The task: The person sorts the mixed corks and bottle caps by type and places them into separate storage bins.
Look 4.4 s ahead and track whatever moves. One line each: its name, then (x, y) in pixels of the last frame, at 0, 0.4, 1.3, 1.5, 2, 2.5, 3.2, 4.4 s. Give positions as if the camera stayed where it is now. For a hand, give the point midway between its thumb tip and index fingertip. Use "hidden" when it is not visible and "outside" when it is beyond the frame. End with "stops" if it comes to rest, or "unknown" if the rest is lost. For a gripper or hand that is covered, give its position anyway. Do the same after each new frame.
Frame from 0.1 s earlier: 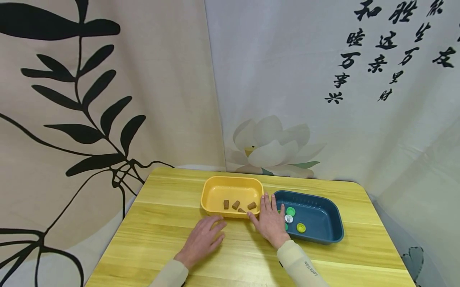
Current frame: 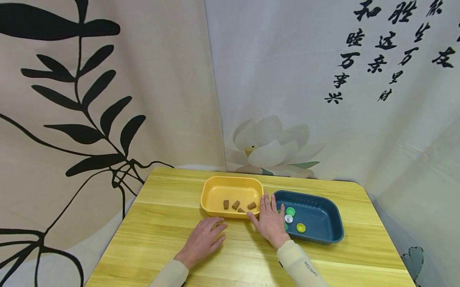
brown cork: hidden hidden hidden (216, 234) (216, 236) (214, 234) (212, 210) (218, 196)
left hand: (222, 231) (224, 234) (217, 235) (216, 234) (214, 236) (212, 233) (210, 209) (214, 196)

